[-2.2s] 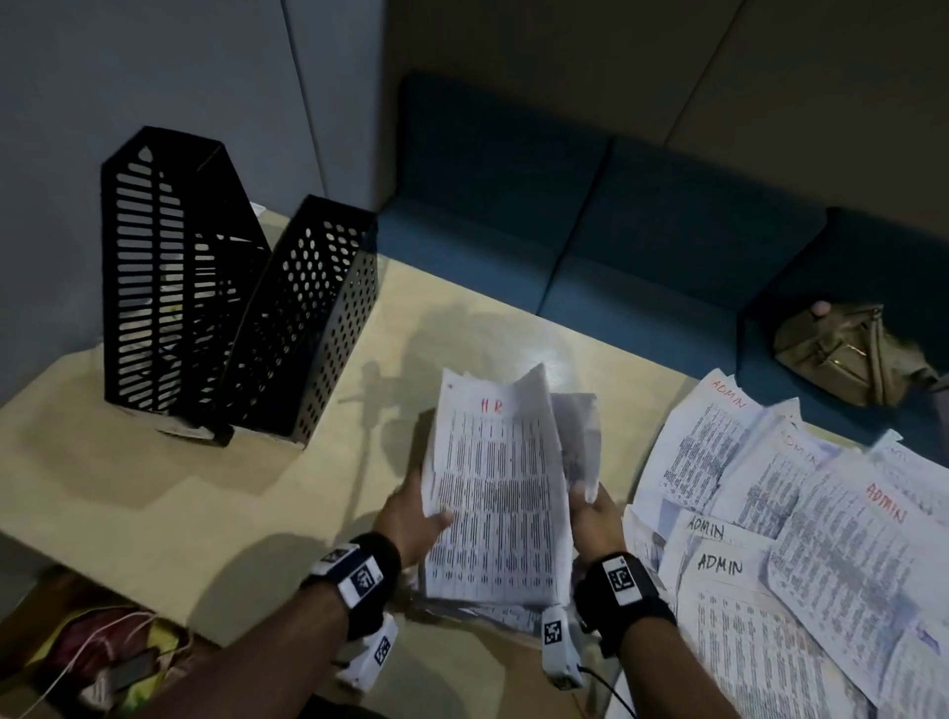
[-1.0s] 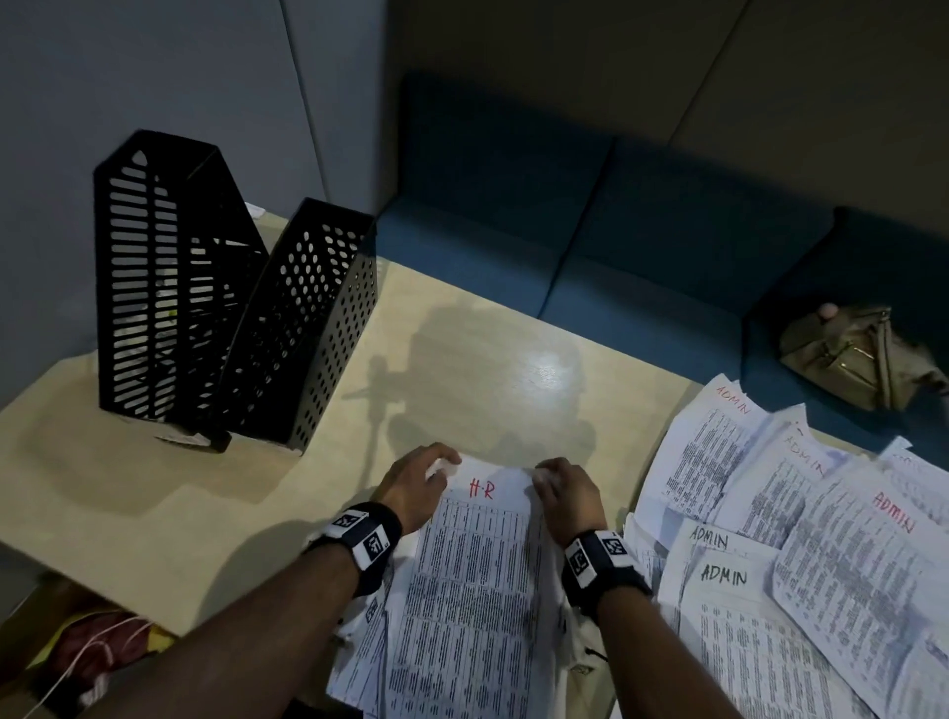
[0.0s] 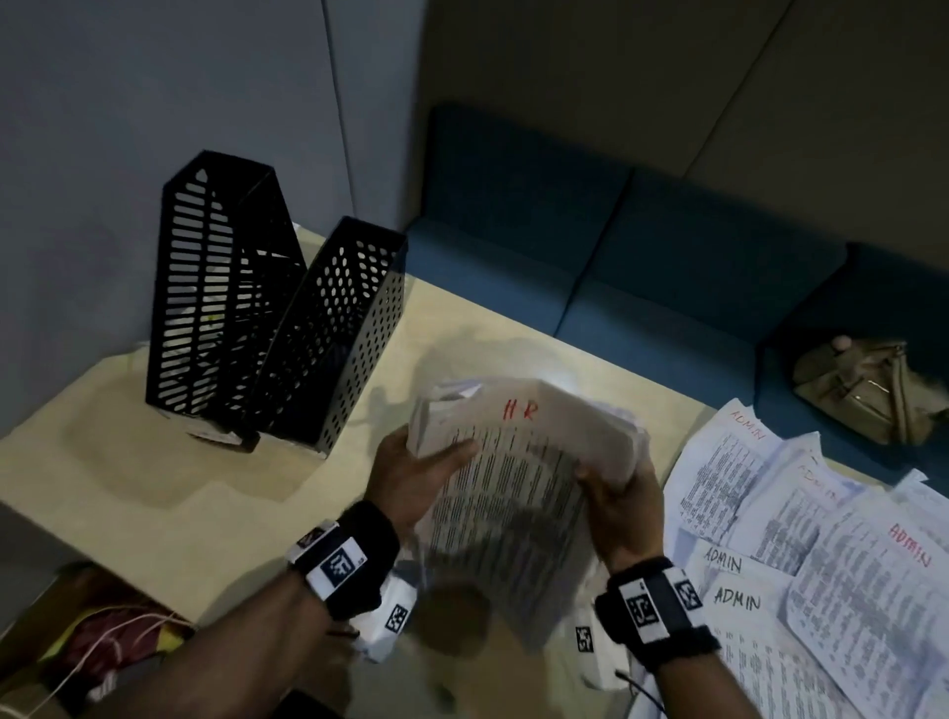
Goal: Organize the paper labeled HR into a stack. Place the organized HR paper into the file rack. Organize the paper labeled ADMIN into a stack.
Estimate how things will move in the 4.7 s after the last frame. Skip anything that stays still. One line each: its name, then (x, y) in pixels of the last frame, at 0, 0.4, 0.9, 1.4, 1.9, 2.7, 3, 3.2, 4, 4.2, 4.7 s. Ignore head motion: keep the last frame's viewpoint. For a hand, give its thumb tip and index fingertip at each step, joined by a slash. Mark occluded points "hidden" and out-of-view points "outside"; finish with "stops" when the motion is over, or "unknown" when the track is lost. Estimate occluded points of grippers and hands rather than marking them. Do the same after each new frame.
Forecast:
stack of HR papers: (519, 497) (522, 443) (436, 459) (18, 259) (91, 116) (287, 169) (375, 272) (407, 300) (847, 543) stops
stack of ADMIN papers: (764, 652) (764, 652) (764, 652) (764, 652) (764, 652) (764, 652) (764, 652) (764, 652) outside outside outside
left hand: (475, 444)/(467, 428) (459, 462)/(466, 432) (430, 459)/(427, 444) (231, 351)/(209, 326) (245, 310)/(266, 313) (322, 323)/(332, 312) (319, 391)/(331, 354) (305, 409)/(323, 364) (681, 652)/(670, 603) (697, 659)/(669, 588) (799, 625)/(781, 564)
right hand: (574, 457)/(603, 425) (535, 466)/(568, 441) (532, 460)/(544, 457) (379, 374)/(384, 343) (296, 354)/(307, 314) (368, 371)/(367, 362) (423, 419)/(416, 404) (481, 443)/(471, 425) outside/(828, 698) outside/(784, 699) outside

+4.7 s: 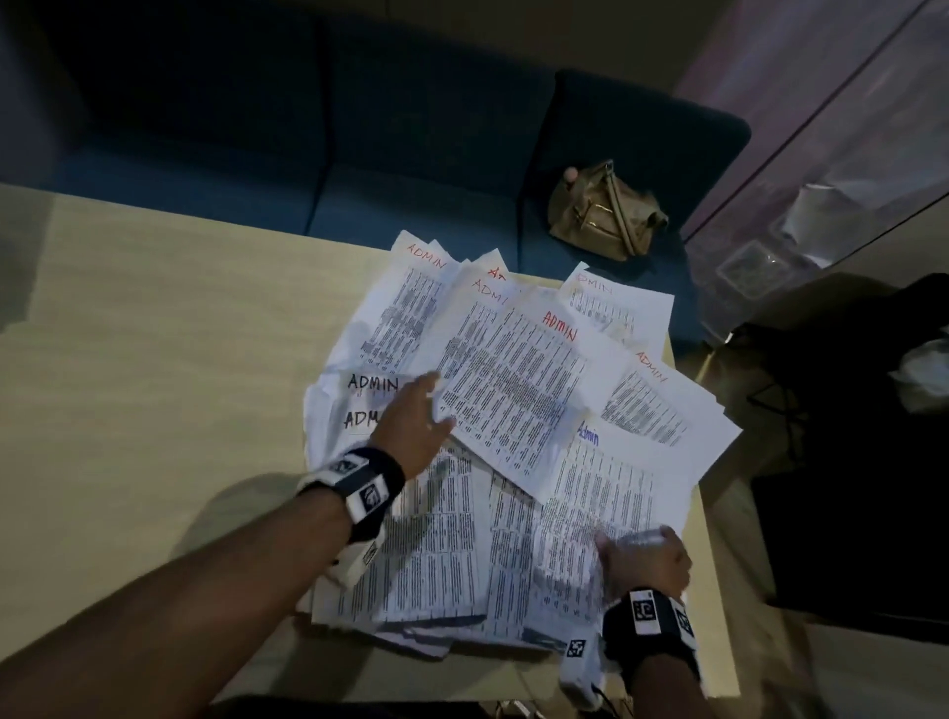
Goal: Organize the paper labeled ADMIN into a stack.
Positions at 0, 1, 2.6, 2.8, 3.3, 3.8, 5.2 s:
stack of ADMIN papers: (423, 541) (423, 541) (314, 503) (312, 478) (281, 469) (287, 468) (217, 485)
sheet with blue Admin heading: (608, 526) (580, 493) (284, 451) (326, 466) (306, 446) hidden hidden
sheet with red ADMIN heading: (516, 388) (477, 430) hidden hidden hidden hidden (457, 424)
left hand: (451, 420)/(438, 374) (461, 491)/(452, 437) (259, 467)/(263, 480) (268, 455)/(265, 450) (297, 450)/(297, 450) (303, 454)/(299, 438) (244, 454)/(252, 443)
right hand: (591, 530)/(649, 538) (649, 514)/(649, 515) (424, 477)/(429, 456) (545, 424)/(539, 421) (510, 399)/(513, 396) (392, 466)/(402, 432) (514, 345)/(521, 366)

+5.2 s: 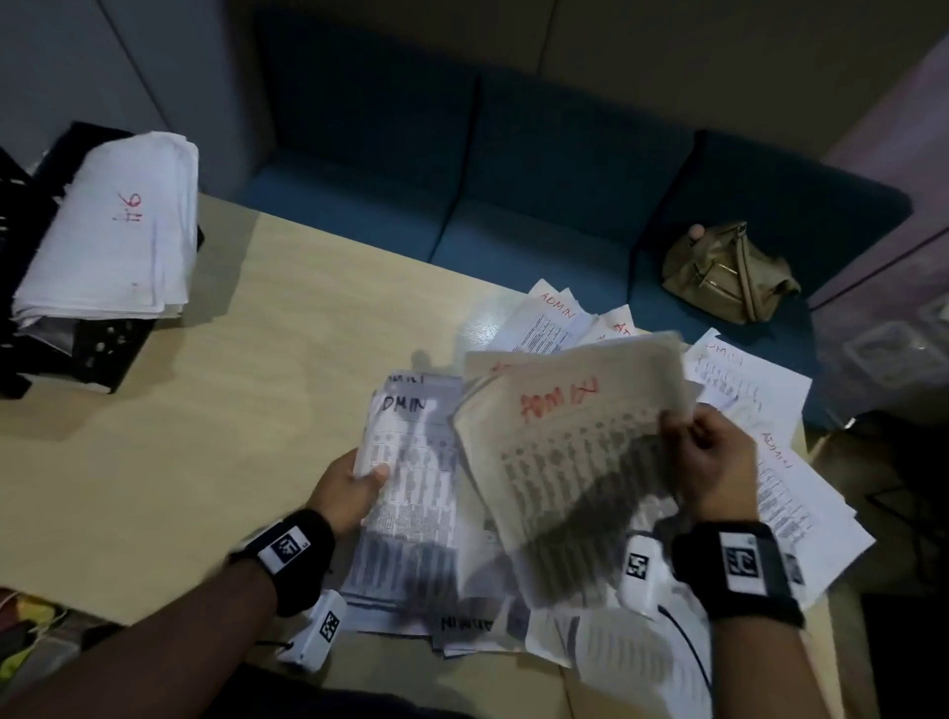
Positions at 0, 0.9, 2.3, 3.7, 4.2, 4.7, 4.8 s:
stack of ADMIN papers: (415, 504) (424, 509) (379, 523) (387, 512) (373, 523) (376, 536) (377, 537)
sheet with red ADMIN heading: (578, 474) (428, 501) (383, 519) hidden hidden hidden hidden
sheet marked ADMIN and IT: (616, 402) (616, 402) (533, 401) (367, 482) (343, 498) (359, 520) (362, 521)
left hand: (386, 464)/(390, 454) (393, 473)/(393, 455) (332, 448)/(341, 430) (353, 469)/(332, 473) (344, 449)/(367, 378) (356, 441)/(385, 406) (366, 440)/(381, 417)
right hand: (665, 414)/(669, 436) (488, 425)/(537, 411) (587, 438)/(610, 433) (459, 420)/(502, 393) (435, 425)/(458, 382) (445, 440)/(465, 399) (450, 440)/(461, 400)

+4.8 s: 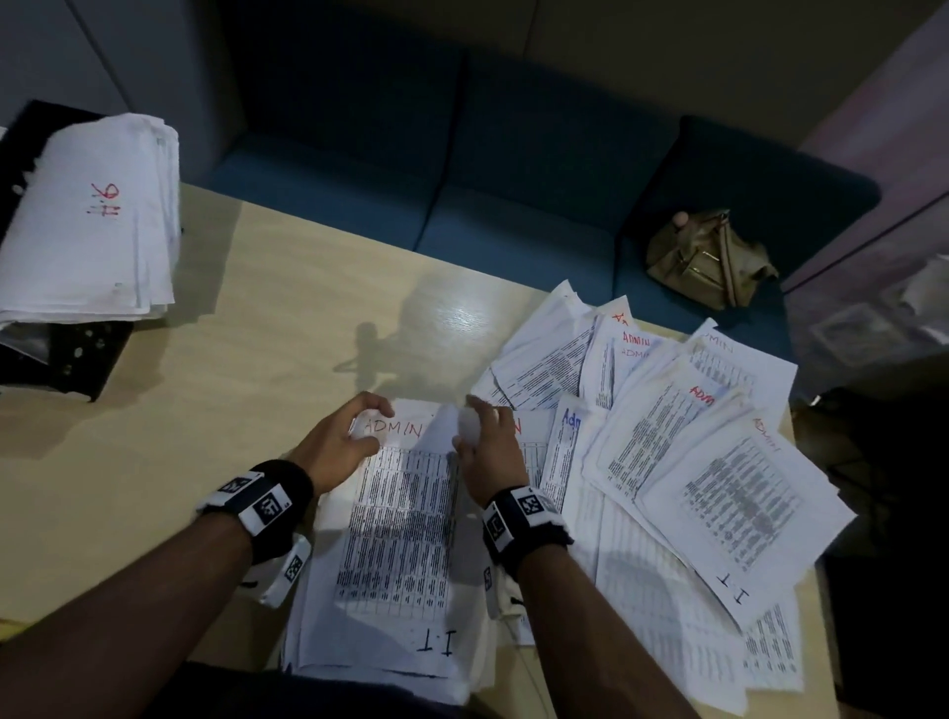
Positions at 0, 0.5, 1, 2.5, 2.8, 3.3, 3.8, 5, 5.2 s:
stack of ADMIN papers: (393, 541) (425, 539) (527, 540) (466, 515) (428, 548) (435, 562) (431, 556) (420, 515) (407, 518)
sheet marked ADMIN and IT: (393, 534) (431, 534) (542, 542) hidden hidden hidden hidden hidden hidden
sheets marked ADMIN and IT: (741, 511) (761, 511) (717, 501) (472, 502) (429, 540) (441, 561) (442, 555) (424, 517) hidden
sheet with red ADMIN heading: (648, 433) (648, 433) (648, 433) (648, 433) (648, 433) (663, 447) (666, 462) (592, 432) (484, 489)
left hand: (375, 443)/(392, 419) (381, 472)/(372, 473) (504, 477)/(492, 457) (427, 472)/(427, 451) (415, 458)/(419, 395) (408, 501)/(401, 463) (402, 479)/(401, 464) (364, 453)/(362, 440) (371, 441)/(371, 432)
right hand: (460, 439)/(469, 397) (654, 492)/(672, 479) (687, 540)/(720, 526) (556, 446)/(597, 424) (502, 438)/(500, 418) (631, 488)/(654, 483) (674, 529)/(687, 531) (640, 472)/(648, 470) (546, 501)/(555, 487)

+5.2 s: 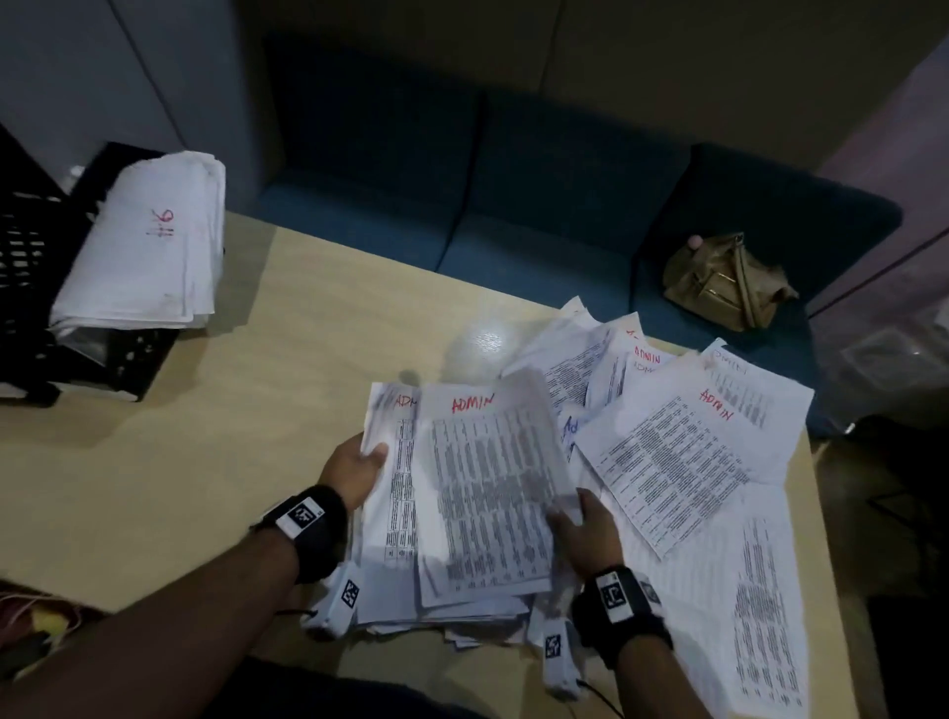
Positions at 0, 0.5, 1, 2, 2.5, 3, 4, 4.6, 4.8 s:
stack of ADMIN papers: (415, 519) (433, 520) (409, 558) (426, 564) (429, 563) (430, 565) (407, 542) (416, 552) (420, 552)
sheet with red ADMIN heading: (489, 492) (432, 511) (412, 550) (437, 566) (444, 567) (441, 568) hidden hidden hidden
sheet with red ADMIN heading: (675, 463) (675, 463) (675, 463) (695, 488) (662, 563) (674, 498) (398, 516) (417, 539) (425, 543)
faint sheet with black ADMIN heading: hidden hidden hidden hidden hidden hidden (601, 511) (580, 501) (590, 533)
left hand: (384, 443)/(384, 435) (385, 465)/(377, 459) (373, 471)/(401, 439) (388, 482)/(400, 461) (391, 482)/(399, 459) (390, 484)/(394, 462) (372, 495)/(356, 463) (376, 493)/(367, 475) (381, 489)/(375, 472)
right hand: (551, 507)/(560, 496) (496, 434)/(541, 393) (491, 458)/(494, 436) (724, 561)/(728, 552) (672, 557)/(740, 555) (721, 511)/(726, 533) (471, 434)/(506, 380) (585, 451)/(617, 439) (620, 510)/(671, 540)

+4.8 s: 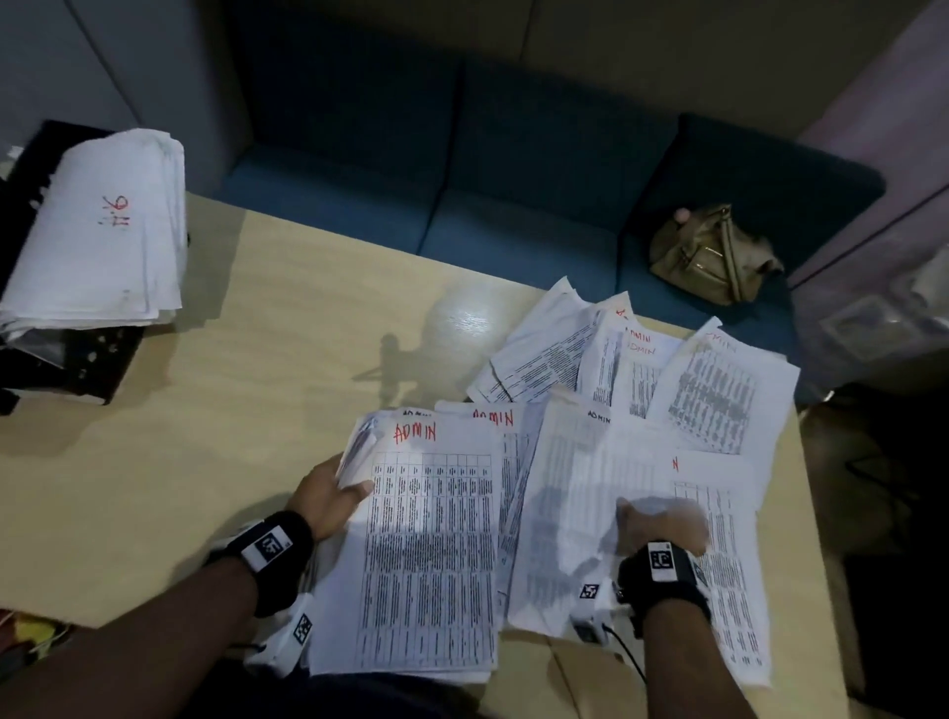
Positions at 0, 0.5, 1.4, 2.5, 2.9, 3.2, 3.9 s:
stack of ADMIN papers: (415, 546) (412, 550) (362, 538) (375, 545) (392, 547) (406, 536) (483, 531)
faint sheet with black ADMIN heading: (586, 519) (559, 514) (454, 473) (373, 538) (395, 545) (410, 537) (495, 532)
sheet with red ADMIN heading: (507, 452) (507, 452) (507, 452) (507, 452) (513, 483) (542, 493) (679, 568)
sheet with red ADMIN heading: (724, 571) (724, 571) (724, 571) (724, 571) (724, 571) (724, 571) (692, 594)
left hand: (371, 485)/(365, 467) (372, 485)/(364, 463) (349, 459)/(342, 455) (350, 449)/(369, 411) (355, 485)/(346, 459) (354, 474)/(352, 475) (439, 464)/(427, 461)
right hand: (615, 493)/(665, 520) (582, 519)/(646, 509) (522, 447)/(528, 452) (424, 426)/(435, 409) (535, 481)/(586, 463) (583, 466)/(587, 462) (738, 540)/(753, 526)

